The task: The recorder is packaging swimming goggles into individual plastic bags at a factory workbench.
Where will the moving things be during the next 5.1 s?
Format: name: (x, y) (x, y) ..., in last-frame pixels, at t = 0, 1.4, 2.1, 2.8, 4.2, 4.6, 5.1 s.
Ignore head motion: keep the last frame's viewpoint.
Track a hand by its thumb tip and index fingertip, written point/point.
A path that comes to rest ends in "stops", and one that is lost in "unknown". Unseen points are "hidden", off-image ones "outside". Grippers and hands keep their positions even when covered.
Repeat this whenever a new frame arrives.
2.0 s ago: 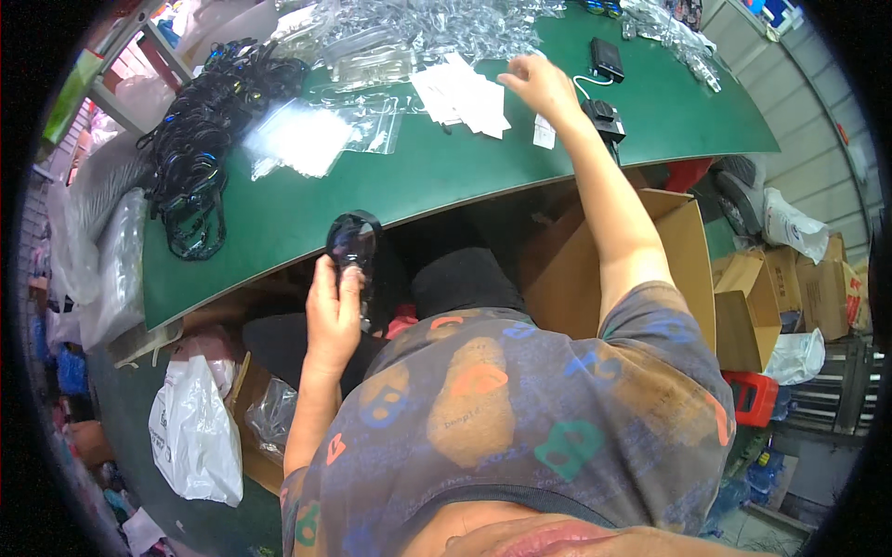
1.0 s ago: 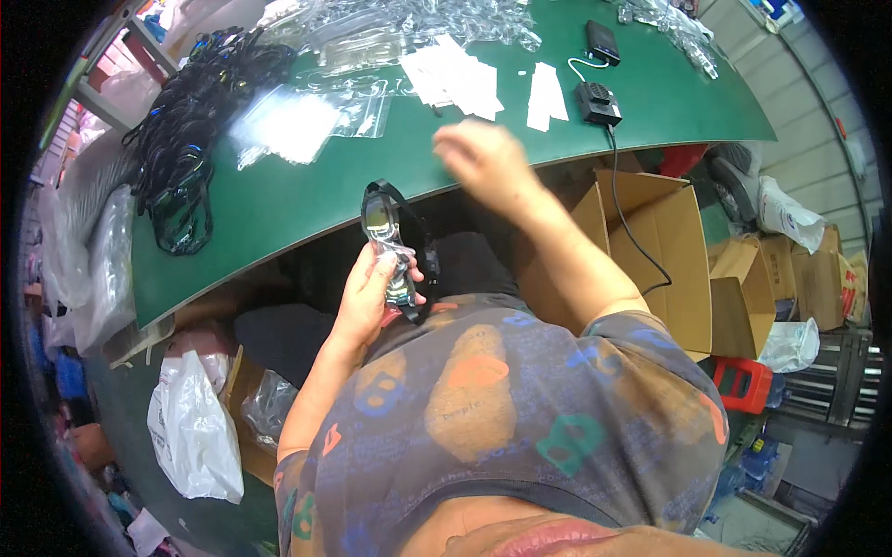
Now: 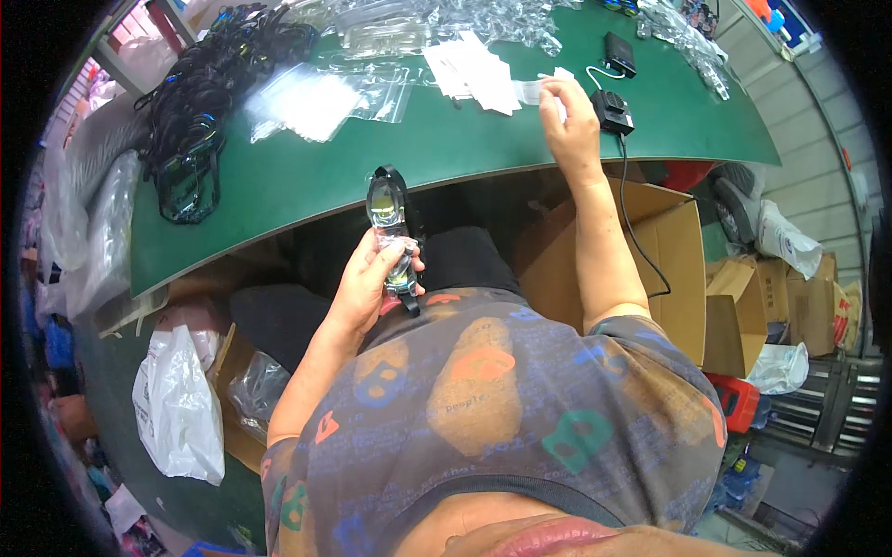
black swimming goggles with mirrored lenses: (394, 240) (369, 240) (348, 231) (344, 270) (339, 334) (326, 341) (325, 341)
white paper label: (532, 92) (351, 226) (339, 220) (341, 253) (345, 324) (323, 337) (326, 340)
left hand: (398, 242)/(403, 222) (361, 241)/(374, 221) (349, 235)/(353, 222) (342, 267)/(366, 248) (339, 348)/(355, 340) (321, 362)/(330, 360) (323, 359)/(330, 356)
right hand: (543, 95)/(539, 92) (380, 188)/(376, 155) (340, 173)/(335, 156) (346, 204)/(321, 182) (344, 266)/(338, 266) (348, 285)/(348, 295) (351, 291)/(349, 299)

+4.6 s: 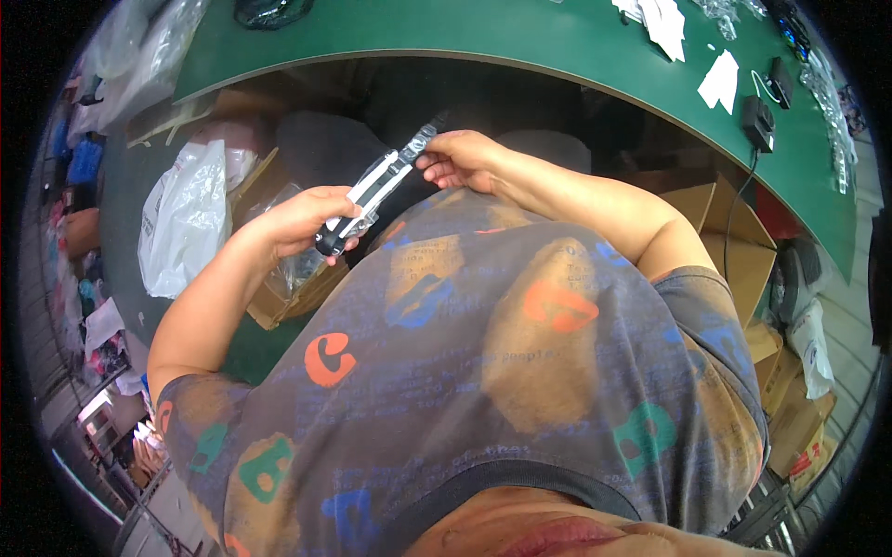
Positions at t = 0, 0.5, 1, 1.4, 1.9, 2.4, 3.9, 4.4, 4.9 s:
black swimming goggles with mirrored lenses: (374, 192) (373, 192) (371, 194) (382, 195) (373, 202) (381, 195) (577, 83) (492, 98) (487, 103)
white paper label: (374, 187) (376, 191) (374, 185) (385, 185) (367, 199) (388, 187) hidden hidden (505, 86)
clear plastic zip bag: hidden hidden hidden hidden hidden hidden (468, 28) (452, 151) (455, 145)
left hand: (361, 214)/(370, 215) (364, 212)/(373, 211) (363, 207)/(370, 208) (376, 204)/(391, 206) (375, 161)/(413, 191) (394, 154)/(409, 198) (447, 87)/(445, 80) (446, 149)/(436, 151) (440, 129)/(440, 128)
right hand: (422, 143)/(416, 153) (423, 149)/(417, 158) (428, 147)/(420, 150) (427, 135)/(424, 138) (439, 171)/(403, 156) (428, 183)/(386, 147) (558, 116)/(556, 109) (480, 152)/(486, 134) (481, 141)/(483, 109)

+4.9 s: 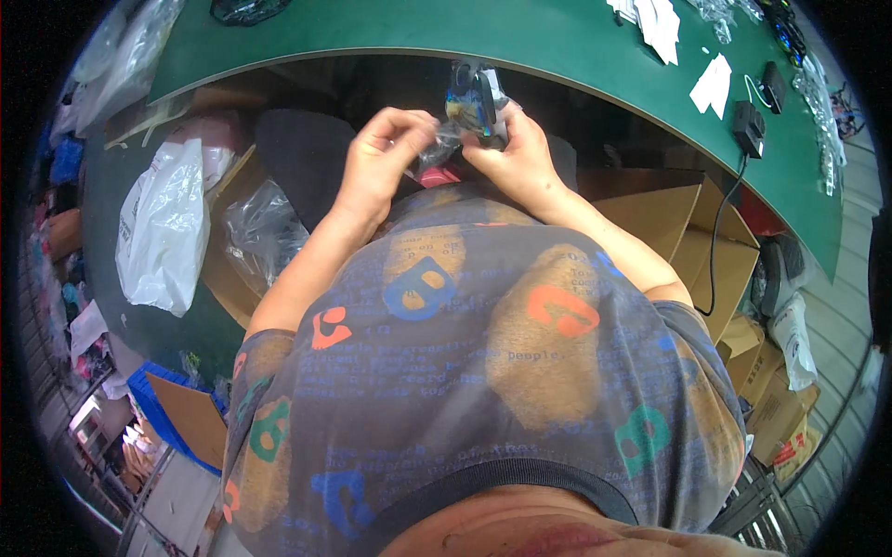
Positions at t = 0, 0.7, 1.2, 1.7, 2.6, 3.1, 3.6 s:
black swimming goggles with mirrored lenses: (474, 104) (465, 114) (459, 147) (458, 139) (533, 14) outside outside
white paper label: (493, 86) (475, 97) hidden hidden hidden hidden hidden
clear plastic zip bag: (439, 148) (432, 127) (438, 137) (442, 121) hidden hidden hidden
left hand: (424, 130)/(424, 129) (412, 109)/(418, 103) (430, 125)/(426, 122) (422, 118)/(414, 112) (280, 102)/(282, 99) (404, 91)/(402, 86) (461, 126)/(457, 124)
right hand: (466, 144)/(469, 110) (464, 155)/(477, 121) (477, 172)/(487, 145) (449, 133)/(451, 147) outside/(501, 3) outside outside

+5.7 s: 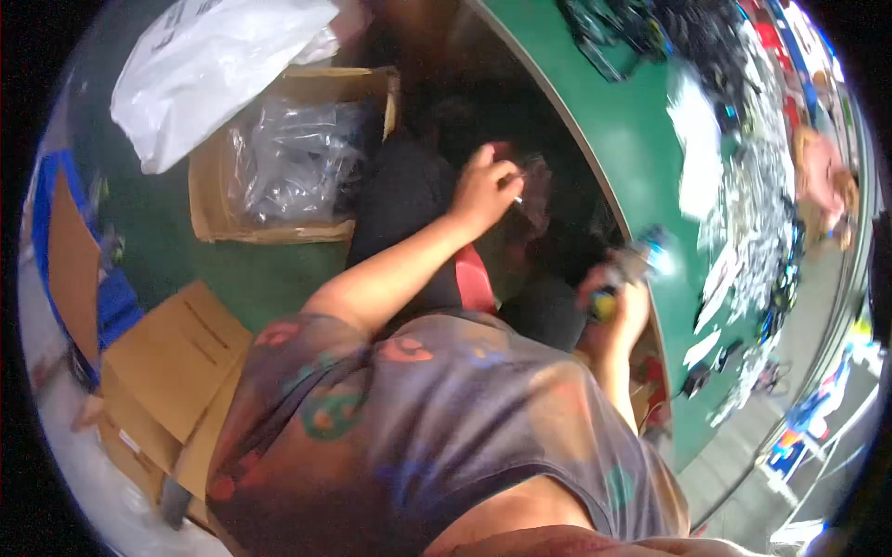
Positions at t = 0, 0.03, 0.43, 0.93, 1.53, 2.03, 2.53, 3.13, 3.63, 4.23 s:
black swimming goggles with mirrored lenses: (627, 273) (598, 263) (536, 264) (506, 288) (462, 280) (441, 282) (461, 264) (474, 249) (465, 260) (471, 252)
white paper label: hidden hidden (547, 262) (517, 286) hidden hidden hidden hidden hidden hidden
clear plastic zip bag: (530, 195) (523, 192) (484, 255) (490, 261) (451, 247) (448, 242) (457, 232) (472, 219) (462, 228) (472, 229)
left hand: (515, 178)/(512, 172) (506, 187)/(508, 180) (466, 258)/(482, 253) (467, 266)/(480, 260) (432, 256)/(431, 246) (418, 269)/(415, 265) (444, 270)/(443, 266) (468, 290)/(467, 284) (467, 221)/(474, 222) (456, 210)/(484, 220)
right hand: (641, 276)/(632, 256) (605, 272)/(595, 256) (528, 297)/(526, 272) (502, 321)/(511, 293) (471, 306)/(486, 285) (440, 273)/(434, 277) (467, 260)/(454, 265) (473, 267)/(472, 245) (475, 300)/(469, 266) (468, 299)/(467, 266)

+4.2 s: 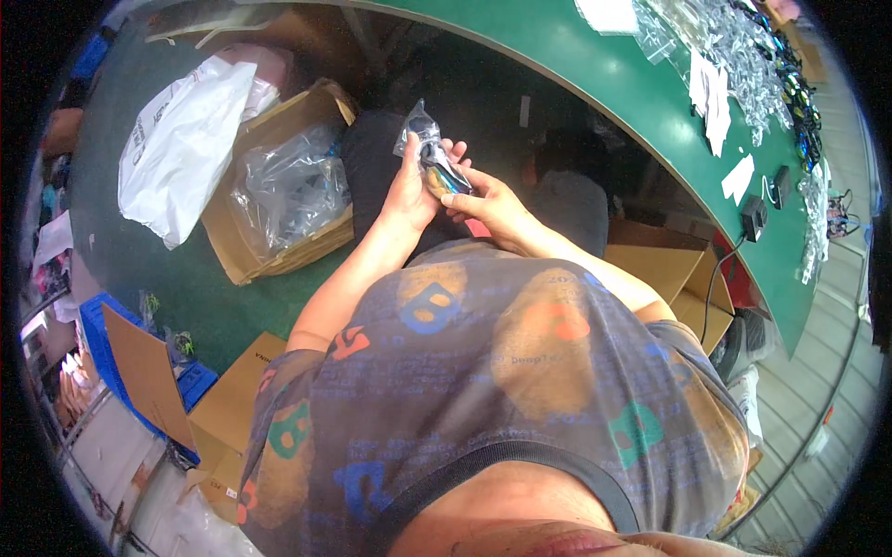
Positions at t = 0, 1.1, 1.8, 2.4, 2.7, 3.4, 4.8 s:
black swimming goggles with mirrored lenses: (436, 164) (419, 141) (450, 153) (462, 198) (469, 225) hidden hidden
clear plastic zip bag: (426, 145) (412, 133) (450, 153) (474, 196) (472, 221) (468, 205) (470, 206)
left hand: (406, 137)/(441, 137) (439, 176)/(439, 169) (475, 188)/(465, 175) (465, 203)/(459, 199) (457, 213)/(450, 210) (465, 186)/(457, 177) (468, 196)/(461, 193)
right hand: (444, 201)/(440, 179) (445, 170)/(446, 160) (476, 159)/(474, 163) (490, 171)/(492, 167) (470, 177)/(454, 209) (482, 177)/(463, 196) (479, 172)/(462, 189)

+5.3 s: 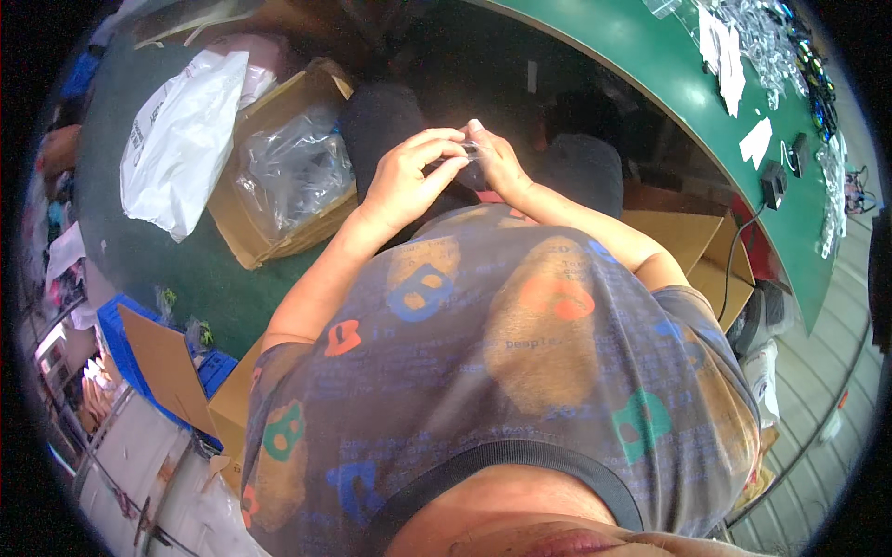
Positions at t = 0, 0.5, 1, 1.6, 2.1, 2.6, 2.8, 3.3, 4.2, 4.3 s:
black swimming goggles with mirrored lenses: hidden (435, 178) (436, 147) (427, 149) (408, 201) (411, 196) (413, 197) (414, 200) stops
clear plastic zip bag: (471, 167) (432, 161) (429, 139) (413, 142) (408, 181) (409, 176) (410, 177) (413, 186) (420, 191) (421, 190)
left hand: (459, 166)/(460, 153) (413, 132)/(407, 128) (422, 142)/(416, 123) (420, 162)/(410, 118) (406, 152)/(408, 126) (410, 157)/(403, 121) (413, 157)/(404, 120) (411, 167)/(414, 150) (412, 169)/(422, 163) (412, 168)/(421, 161)
right hand: (474, 124)/(453, 144) (456, 127)/(440, 123) (452, 123)/(448, 123) (438, 119)/(428, 121) (433, 152)/(434, 142) (430, 149)/(434, 143) (428, 149)/(430, 143) (430, 159)/(430, 150) (457, 174)/(458, 165) (454, 170)/(456, 164)

